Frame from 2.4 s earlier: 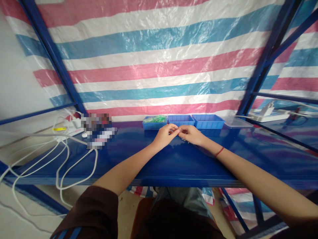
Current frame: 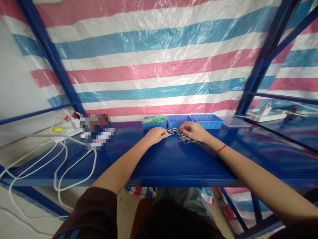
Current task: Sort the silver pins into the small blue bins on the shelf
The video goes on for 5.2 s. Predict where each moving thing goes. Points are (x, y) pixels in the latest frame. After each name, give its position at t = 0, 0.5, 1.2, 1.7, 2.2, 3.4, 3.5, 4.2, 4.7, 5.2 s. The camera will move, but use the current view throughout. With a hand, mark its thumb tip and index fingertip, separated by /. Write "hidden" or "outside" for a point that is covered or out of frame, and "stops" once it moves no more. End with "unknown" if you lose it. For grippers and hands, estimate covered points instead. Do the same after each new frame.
silver pin: hidden (174, 130) (175, 129) (176, 128) (195, 118) hidden hidden hidden hidden hidden
silver pin: hidden hidden hidden hidden hidden hidden hidden (176, 129) (176, 126) (199, 115)
left hand: (167, 136)/(167, 136) (173, 131)/(172, 132) (177, 132)/(176, 134) (176, 128)/(173, 129) (175, 134)/(175, 135) (170, 135)/(170, 137) (171, 135)/(171, 136) (175, 128)/(175, 128) (174, 129)/(175, 129) (170, 130)/(171, 130)
right hand: (183, 131)/(180, 131) (175, 134)/(175, 133) (176, 129)/(174, 129) (178, 129)/(176, 131) (194, 118)/(196, 122) (179, 133)/(177, 136) (177, 135)/(176, 136) (175, 131)/(178, 137) (178, 126)/(177, 126) (200, 115)/(199, 115)

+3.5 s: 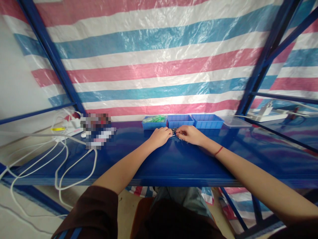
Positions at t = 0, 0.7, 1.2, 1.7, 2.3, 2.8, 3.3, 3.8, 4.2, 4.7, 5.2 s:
silver pin: hidden (176, 129) (177, 125) (200, 114) hidden hidden hidden hidden hidden hidden hidden
silver pin: hidden hidden hidden hidden hidden (175, 128) (177, 127) (180, 120) hidden hidden hidden
left hand: (171, 135)/(171, 136) (175, 128)/(175, 128) (174, 129)/(175, 129) (170, 130)/(172, 129) (171, 132)/(170, 135) (174, 129)/(175, 132) (175, 130)/(175, 129) (175, 129)/(175, 127) (165, 131)/(168, 130) (170, 133)/(169, 134) (174, 129)/(173, 125)
right hand: (178, 135)/(176, 135) (175, 131)/(178, 137) (178, 126)/(177, 125) (201, 114)/(200, 115) (188, 125)/(188, 126) (178, 128)/(177, 128) (178, 127)/(176, 127) (181, 125)/(180, 127) (198, 117)/(198, 120) (181, 128)/(182, 132) (175, 131)/(177, 136)

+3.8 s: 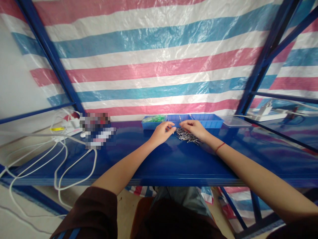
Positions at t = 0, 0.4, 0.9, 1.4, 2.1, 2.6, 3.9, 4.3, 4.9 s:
left hand: (174, 129)/(174, 126) (165, 131)/(168, 130) (169, 133)/(169, 134) (174, 128)/(172, 125) (173, 125)/(172, 125) (174, 129)/(174, 130) (175, 127)/(175, 129) (177, 129)/(177, 130) (176, 129)/(174, 129)
right hand: (181, 125)/(180, 127) (198, 117)/(198, 120) (181, 127)/(182, 131) (174, 130)/(176, 136) (175, 128)/(176, 130) (176, 127)/(177, 128) (175, 129)/(174, 130) (176, 126)/(175, 127) (176, 130)/(176, 132)

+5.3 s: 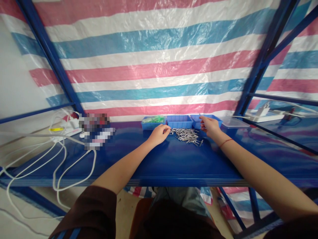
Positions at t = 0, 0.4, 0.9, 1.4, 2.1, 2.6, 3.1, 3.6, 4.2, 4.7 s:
left hand: (169, 130)/(171, 130) (167, 134)/(167, 135) (173, 129)/(174, 131) (176, 132)/(177, 132) (175, 131)/(175, 126) (177, 140)/(180, 140) (177, 137)/(178, 138) (178, 134)/(177, 133) (177, 133)/(176, 134) (176, 131)/(173, 130)
right hand: (200, 117)/(201, 120) (187, 122)/(186, 125) (175, 130)/(174, 130) (175, 129)/(175, 130) (177, 129)/(176, 131) (202, 117)/(202, 118) (179, 129)/(179, 133) (176, 130)/(174, 133) (175, 130)/(174, 130) (176, 129)/(175, 130)

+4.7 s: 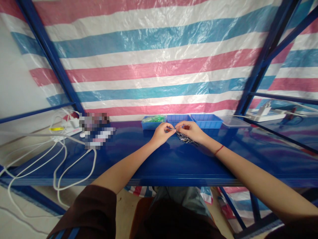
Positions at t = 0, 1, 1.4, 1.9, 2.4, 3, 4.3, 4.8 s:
silver pin: (175, 128) (194, 118) hidden hidden hidden hidden hidden hidden
left hand: (176, 131)/(173, 130) (197, 150)/(202, 144) (190, 141)/(191, 143) (180, 129)/(181, 130) (179, 128)/(179, 128) (181, 128)/(181, 128) (183, 139)/(183, 137) (179, 129)/(180, 131)
right hand: (177, 129)/(176, 129) (194, 117)/(193, 118) (190, 117)/(190, 122) (181, 130)/(179, 132) (180, 126)/(179, 126) (179, 126)/(179, 126) (201, 116)/(201, 117) (185, 124)/(184, 126)

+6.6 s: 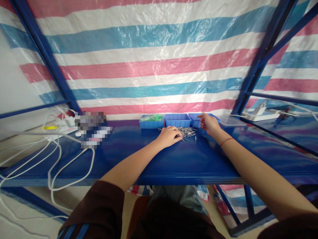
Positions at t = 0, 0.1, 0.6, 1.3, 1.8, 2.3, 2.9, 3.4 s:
silver pin: hidden hidden hidden (178, 125) (179, 123) (181, 121) (189, 116) (197, 116)
left hand: (182, 138)/(181, 138) (181, 137)/(181, 138) (178, 134)/(179, 137) (177, 127)/(178, 127) (179, 125)/(178, 124) (177, 124)/(177, 123) (179, 130)/(179, 129) (184, 140)/(181, 138)
right hand: (202, 114)/(198, 117) (199, 114)/(196, 117) (188, 117)/(188, 122) (178, 128)/(178, 130) (178, 127)/(176, 129) (180, 123)/(180, 122) (188, 117)/(187, 117) (196, 119)/(195, 116)

